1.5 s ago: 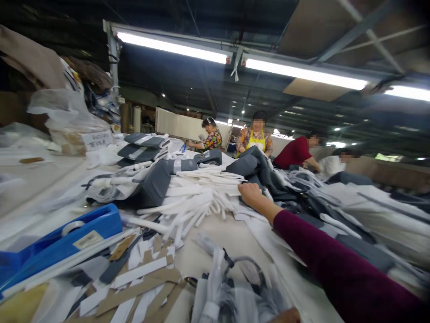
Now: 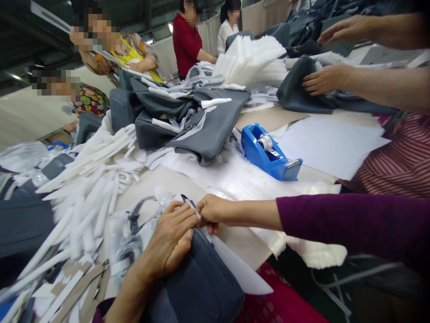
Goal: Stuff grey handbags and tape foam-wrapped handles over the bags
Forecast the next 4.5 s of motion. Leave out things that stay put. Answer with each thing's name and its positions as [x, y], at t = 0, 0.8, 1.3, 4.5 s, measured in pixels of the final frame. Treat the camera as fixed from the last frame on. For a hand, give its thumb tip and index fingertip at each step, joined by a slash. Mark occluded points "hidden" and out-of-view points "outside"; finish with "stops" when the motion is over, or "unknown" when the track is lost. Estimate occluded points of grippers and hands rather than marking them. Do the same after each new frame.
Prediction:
grey handbag with foam-wrapped handles: [191, 283] [193, 289] [187, 292] [113, 308]
white foam sheet: [232, 258] [230, 258] [207, 230] hidden
left hand: [194, 230]/[198, 238] [198, 228]/[208, 233] [194, 227]/[208, 229] unknown
right hand: [199, 226]/[197, 225] [243, 268]/[232, 278] [215, 247]/[217, 248] outside

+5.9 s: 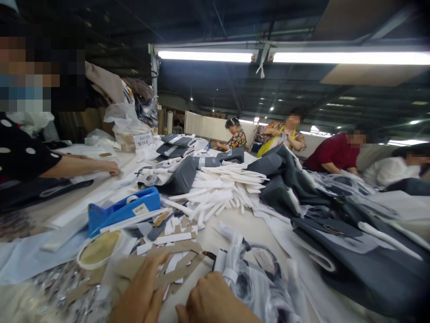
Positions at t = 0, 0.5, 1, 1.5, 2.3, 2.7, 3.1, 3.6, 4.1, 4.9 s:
grey handbag with foam-wrapped handles: [239, 310] [241, 304] [244, 300] outside outside outside outside outside outside outside
white foam sheet: hidden [224, 191] [224, 137] outside outside outside outside outside outside outside
left hand: [178, 282]/[181, 253] [231, 198]/[228, 191] [225, 140]/[226, 127] [167, 273]/[184, 232] outside/[201, 281] [216, 293]/[218, 266] outside outside outside outside

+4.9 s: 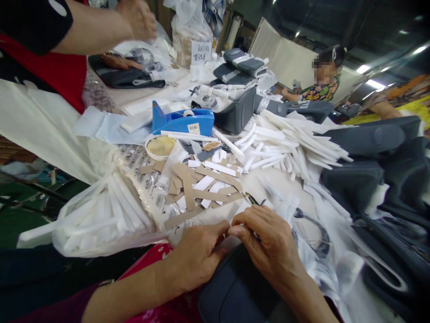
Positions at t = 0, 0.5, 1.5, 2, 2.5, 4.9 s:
grey handbag with foam-wrapped handles: [245, 289] [247, 288] [232, 269] [232, 268] [229, 272] hidden
left hand: [225, 245]/[230, 244] [229, 276]/[224, 257] [244, 225]/[250, 231] [251, 209]/[256, 217] [243, 220]/[245, 220] unknown
right hand: [232, 227]/[237, 235] [227, 226]/[242, 245] [231, 223]/[230, 228] stops

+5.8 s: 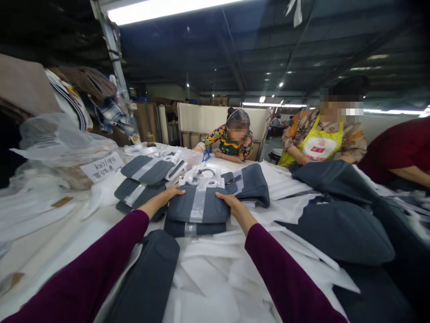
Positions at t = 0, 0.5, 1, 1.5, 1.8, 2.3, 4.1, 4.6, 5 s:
left hand: [186, 191]/[181, 185] [194, 210]/[192, 198] unknown
right hand: [216, 193]/[217, 195] outside unknown

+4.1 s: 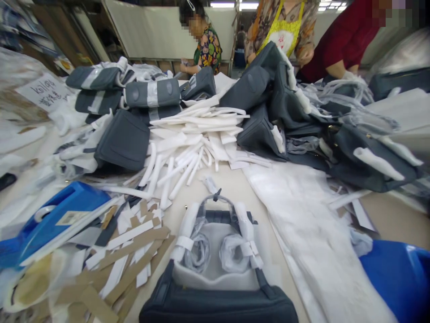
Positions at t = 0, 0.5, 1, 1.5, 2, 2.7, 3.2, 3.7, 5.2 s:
grey handbag with gold clasp: [216, 296] [216, 296] [216, 296] [223, 269] [224, 277] [226, 285] [218, 299] outside outside

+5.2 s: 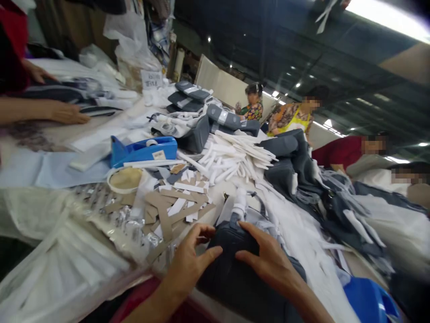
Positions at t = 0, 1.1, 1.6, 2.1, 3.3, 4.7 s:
grey handbag with gold clasp: [245, 272] [244, 267] [254, 261] [256, 259] [255, 267] [249, 261]
left hand: [223, 245]/[218, 229] [222, 246]/[219, 227] [231, 242]/[217, 218] [234, 242]/[214, 214] [237, 229]/[227, 221] [234, 229]/[224, 220]
right hand: [239, 251]/[237, 222] [231, 244]/[230, 236] [309, 281]/[318, 272] [299, 278]/[306, 261] [288, 261]/[287, 255] [282, 252]/[278, 246]

